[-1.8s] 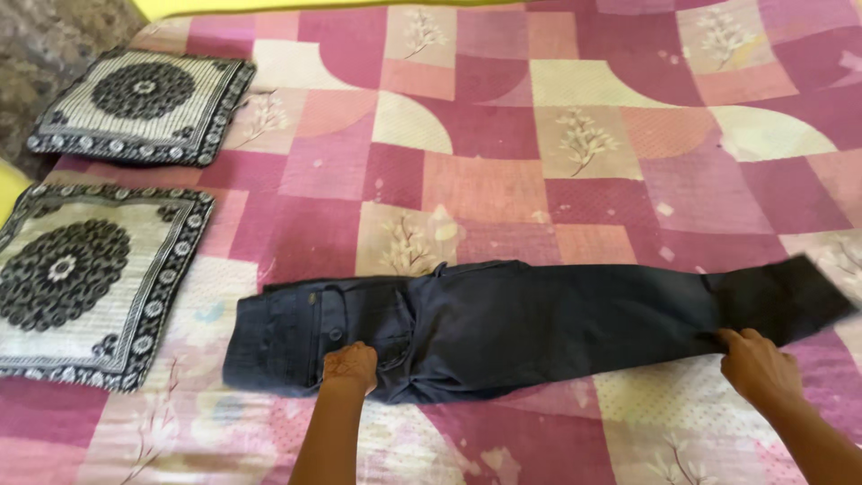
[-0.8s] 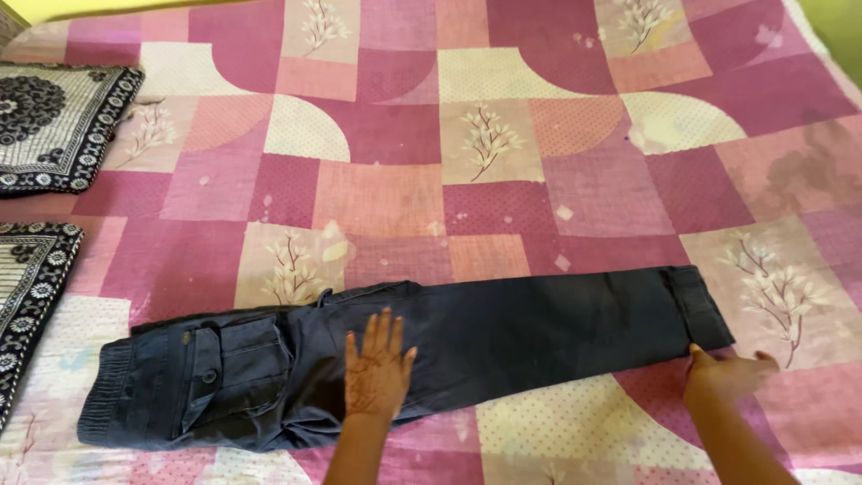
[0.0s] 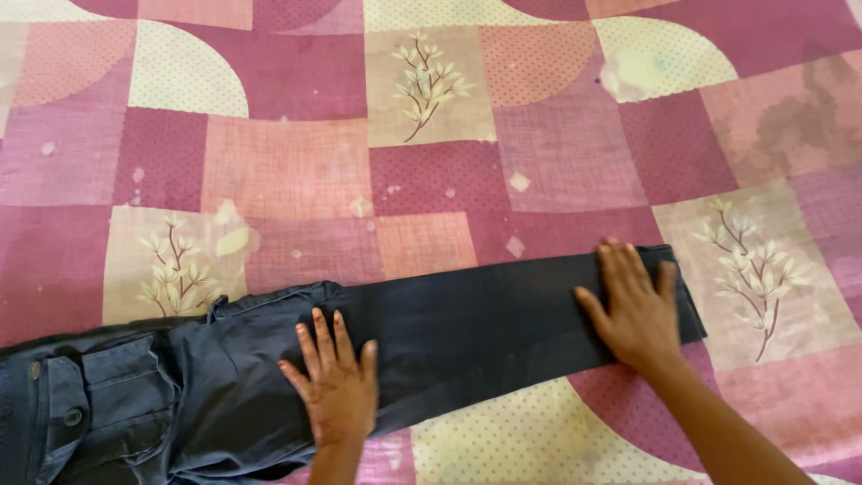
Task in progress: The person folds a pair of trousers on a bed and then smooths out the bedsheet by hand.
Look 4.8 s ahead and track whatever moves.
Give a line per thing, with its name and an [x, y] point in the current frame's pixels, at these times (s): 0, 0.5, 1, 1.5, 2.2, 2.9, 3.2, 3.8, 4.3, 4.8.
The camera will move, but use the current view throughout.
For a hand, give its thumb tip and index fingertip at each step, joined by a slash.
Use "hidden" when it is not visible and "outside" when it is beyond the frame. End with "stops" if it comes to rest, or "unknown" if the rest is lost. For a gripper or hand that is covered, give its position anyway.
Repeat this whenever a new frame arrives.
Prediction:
dark grey cargo trousers: [330, 377] [330, 377] [330, 377] [330, 377] [330, 377] [330, 377] [330, 377] [322, 356] stops
left hand: [371, 344]/[334, 312] [530, 314]/[519, 272] [361, 318]/[323, 285] [359, 332]/[336, 294] [350, 333]/[323, 300] [288, 443]/[267, 407] [230, 468]/[229, 433] [202, 458]/[194, 400] [191, 446]/[203, 399] [265, 412]/[245, 372]
right hand: [581, 295]/[607, 245] [635, 304]/[626, 272] [608, 296]/[631, 253] [617, 280]/[656, 247] [602, 274]/[620, 237] [494, 351]/[483, 306] [367, 420]/[363, 406] [276, 453]/[299, 412] outside [271, 422]/[259, 372]

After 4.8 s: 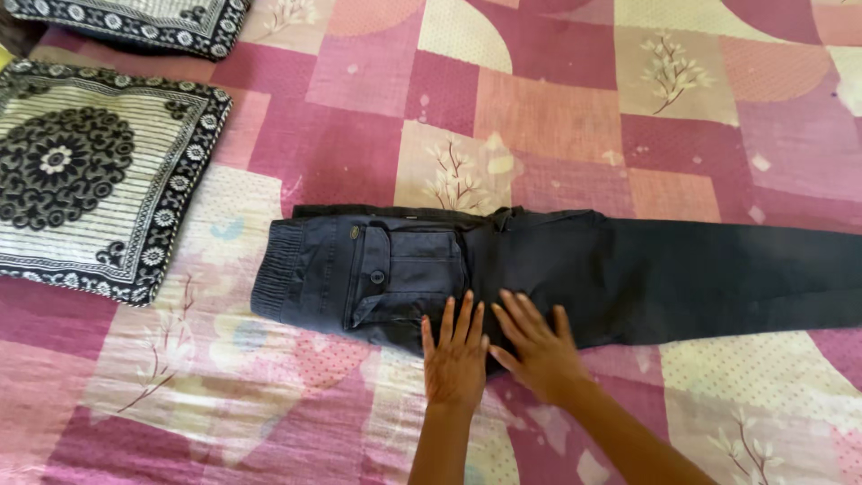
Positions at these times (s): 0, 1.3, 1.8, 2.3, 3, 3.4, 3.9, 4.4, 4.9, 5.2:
dark grey cargo trousers: [545, 280] [545, 280] [545, 280] [545, 280] [566, 321] [520, 322] [509, 319] stops
left hand: [491, 343]/[480, 305] [401, 291]/[376, 257] [541, 346]/[526, 303] [668, 347]/[648, 303] [651, 238]/[659, 259] [609, 302]/[579, 273] [586, 308]/[585, 274] [617, 323]/[602, 279] [577, 347]/[550, 308] [567, 348]/[541, 309]
right hand: [497, 351]/[499, 305] [566, 322]/[573, 276] [606, 349]/[611, 307] [832, 348]/outside [759, 340]/[777, 297] [714, 352]/[721, 303] [654, 327]/[643, 297] [652, 303]/[673, 264] [684, 348]/[711, 313] [697, 342]/[724, 314]

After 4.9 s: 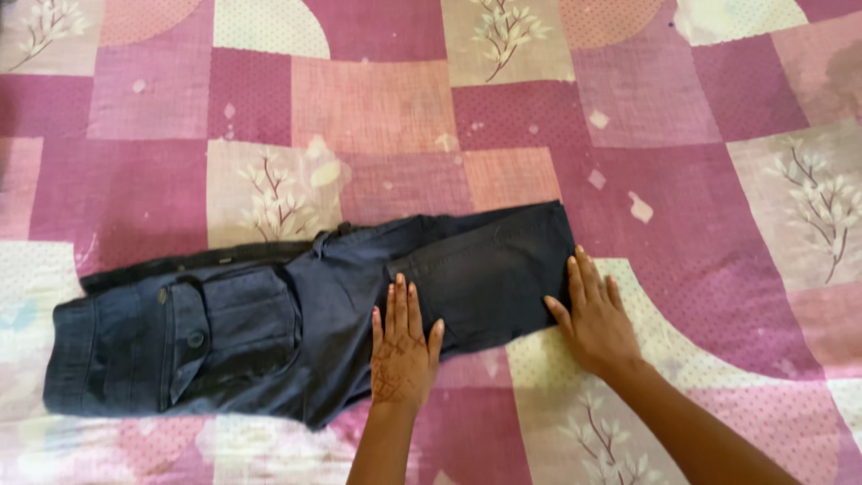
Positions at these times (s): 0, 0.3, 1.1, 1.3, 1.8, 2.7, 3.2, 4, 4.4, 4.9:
dark grey cargo trousers: [323, 321] [320, 324] [407, 339] [338, 361] [352, 336] [355, 319] [355, 319] [355, 319] [355, 308] [374, 320]
left hand: [440, 321]/[408, 283] [434, 321]/[404, 284] [475, 261]/[476, 273] [345, 231]/[430, 238] [349, 285]/[360, 281] [367, 313]/[348, 275] [421, 295]/[402, 247] [388, 345]/[343, 301] [367, 310]/[329, 285] [466, 263]/[468, 221]
right hand: [550, 300]/[577, 256] [560, 293]/[590, 255] [664, 242]/[673, 225] [476, 306]/[489, 274] [465, 305]/[496, 248] [447, 319]/[454, 274] [420, 281]/[426, 225] [475, 329]/[523, 275] [450, 364]/[487, 277] [536, 326]/[559, 260]

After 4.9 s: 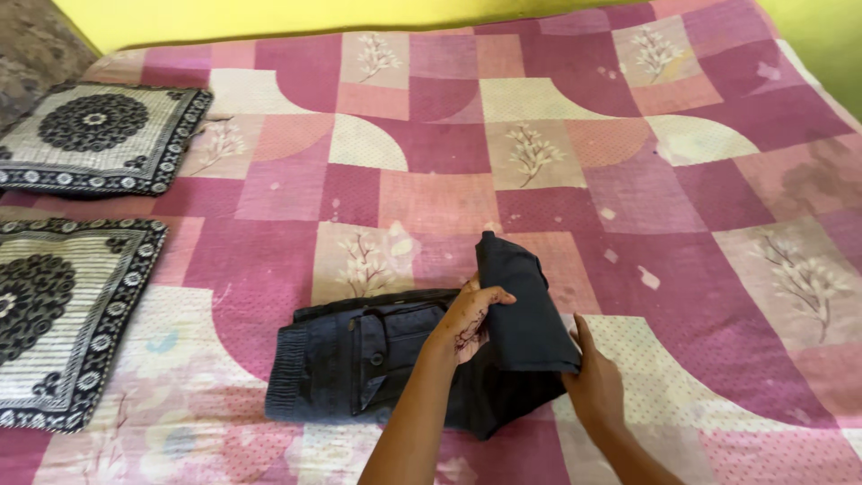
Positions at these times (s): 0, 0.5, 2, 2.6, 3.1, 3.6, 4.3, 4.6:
dark grey cargo trousers: [438, 350] [434, 360] [428, 365] [433, 362] [500, 352] [452, 355] [443, 366] [443, 366]
left hand: [511, 297]/[510, 273] [486, 349]/[466, 317] [528, 360]/[504, 318] [526, 396]/[486, 362] [550, 331]/[543, 342] [442, 338]/[444, 334] [409, 350]/[397, 318] [449, 345]/[439, 310]
right hand: [567, 372]/[581, 313] [593, 378]/[564, 326] [531, 348]/[549, 302] [559, 348]/[562, 358] [604, 312]/[599, 315] [487, 362]/[485, 325] [473, 393]/[467, 382] [449, 359]/[451, 321]

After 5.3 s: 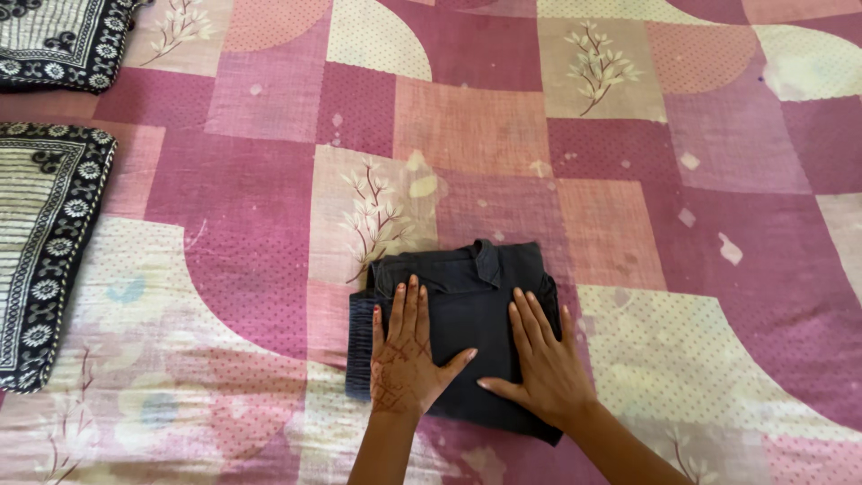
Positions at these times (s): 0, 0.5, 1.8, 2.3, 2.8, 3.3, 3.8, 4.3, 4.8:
dark grey cargo trousers: [458, 337] [461, 336] [490, 287] [498, 292] [507, 296] stops
left hand: [474, 349]/[418, 285] [443, 354]/[355, 296] [406, 324]/[412, 299] [438, 310]/[398, 273] [484, 265]/[478, 227] [479, 280]/[413, 238] [419, 334]/[387, 299] [493, 325]/[485, 281] [499, 380]/[468, 309]
right hand: [480, 383]/[518, 302] [528, 402]/[571, 327] [608, 350]/[577, 303] [572, 300]/[586, 275] [481, 281]/[487, 239] [522, 257]/[552, 217] [606, 324]/[615, 289] [496, 322]/[501, 281] [569, 383]/[595, 313]

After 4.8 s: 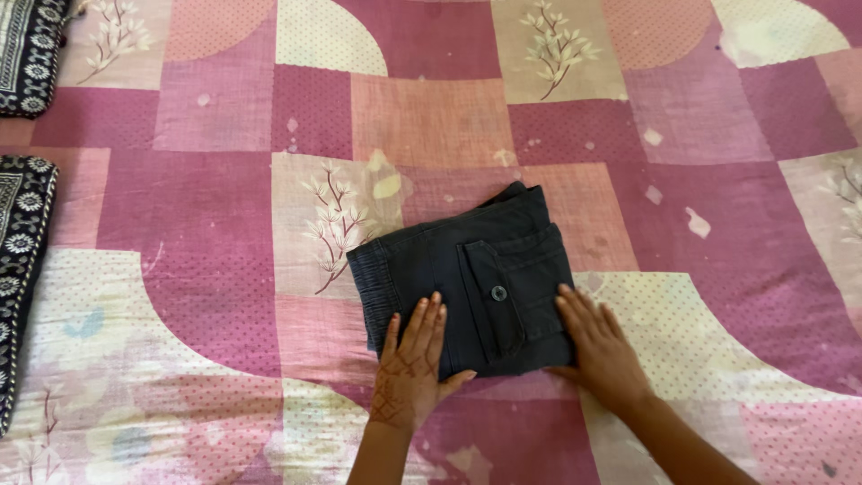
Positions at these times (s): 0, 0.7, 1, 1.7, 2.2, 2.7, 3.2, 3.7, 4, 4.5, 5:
dark grey cargo trousers: [465, 288] [465, 288] [465, 288] [465, 288] [465, 288] [474, 290] [483, 293] [494, 295] [479, 261] [643, 221] [860, 234]
left hand: [474, 369]/[438, 302] [469, 283]/[453, 235] [449, 265]/[426, 231] [419, 330]/[370, 302] [475, 315]/[460, 273] [425, 296]/[362, 283] [426, 298]/[416, 303] [432, 298]/[430, 306] [424, 273]/[429, 259] [585, 240]/[570, 218] [645, 227]/[730, 241]
right hand: [546, 366]/[566, 295] [440, 287]/[432, 242] [491, 262]/[504, 210] [562, 321]/[566, 288] [496, 326]/[494, 279] [568, 296]/[585, 263] [544, 280]/[539, 277] [560, 285]/[564, 267] [624, 247]/[585, 231] [679, 233]/[641, 217] outside/[859, 234]

